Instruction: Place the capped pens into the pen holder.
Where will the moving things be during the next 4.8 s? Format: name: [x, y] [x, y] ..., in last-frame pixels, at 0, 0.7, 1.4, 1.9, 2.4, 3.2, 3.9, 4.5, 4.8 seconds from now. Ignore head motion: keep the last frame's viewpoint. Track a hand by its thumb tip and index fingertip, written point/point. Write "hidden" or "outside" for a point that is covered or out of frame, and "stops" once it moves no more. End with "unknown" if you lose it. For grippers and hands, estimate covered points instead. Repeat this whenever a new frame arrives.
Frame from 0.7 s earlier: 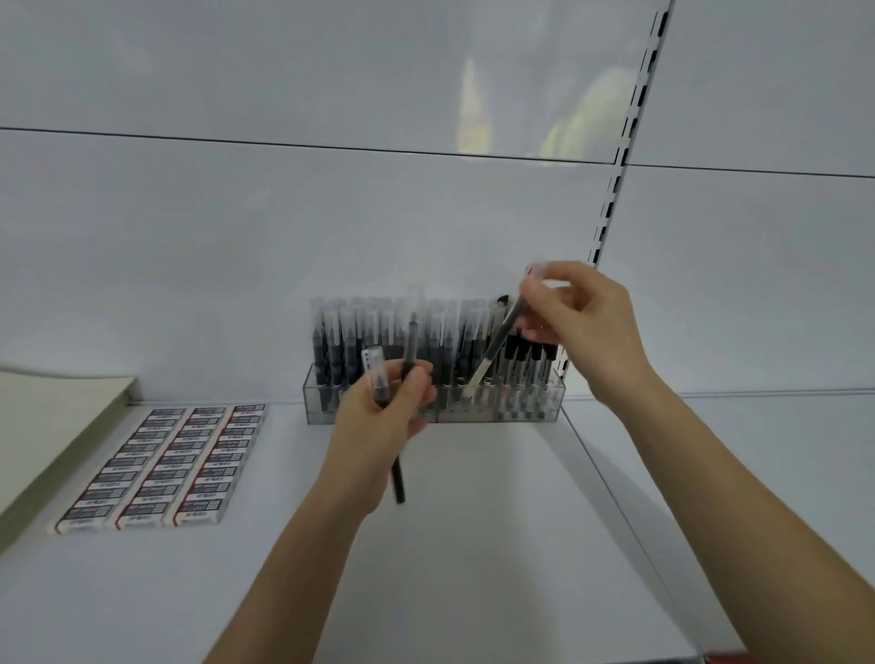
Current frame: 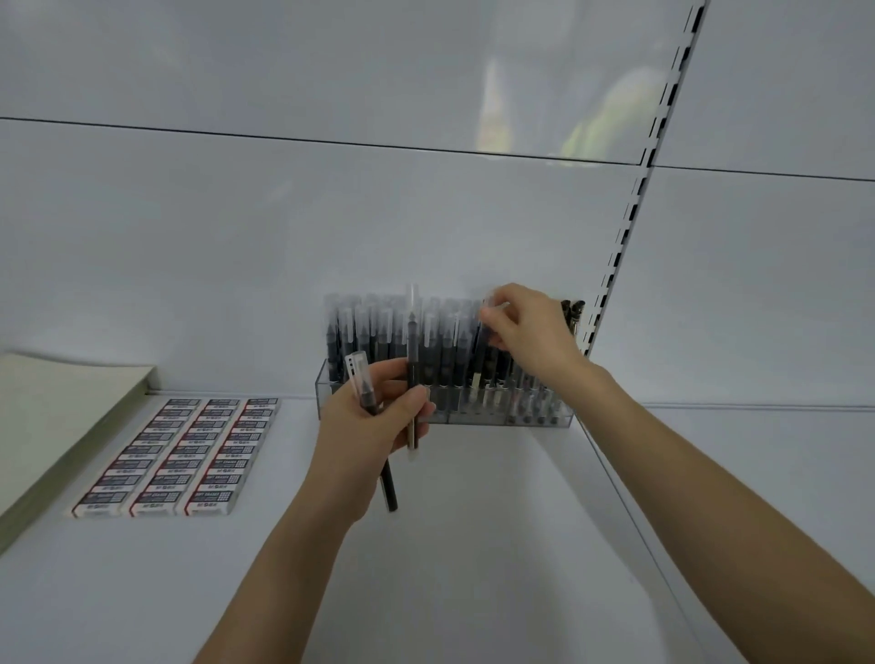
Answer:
black pen with clear cap: [413, 371] [483, 380] [530, 340] [503, 351] [493, 361] stops
black pen with clear cap: [375, 433] [425, 437] [380, 444] [349, 449] [398, 456] [541, 345] [521, 342] [514, 356] [510, 360]
left hand: [422, 388]/[418, 360] [486, 406]/[487, 383] [388, 358]/[388, 403] [366, 383]/[395, 390] [419, 415]/[411, 403] [437, 489]/[417, 441] stops
right hand: [481, 307]/[480, 311] [500, 319]/[498, 313] [549, 293]/[557, 282] [516, 302]/[514, 299] [501, 339]/[500, 336] [573, 284]/[567, 296] [537, 276]/[534, 280] [525, 299]/[520, 301] [520, 309]/[517, 309]

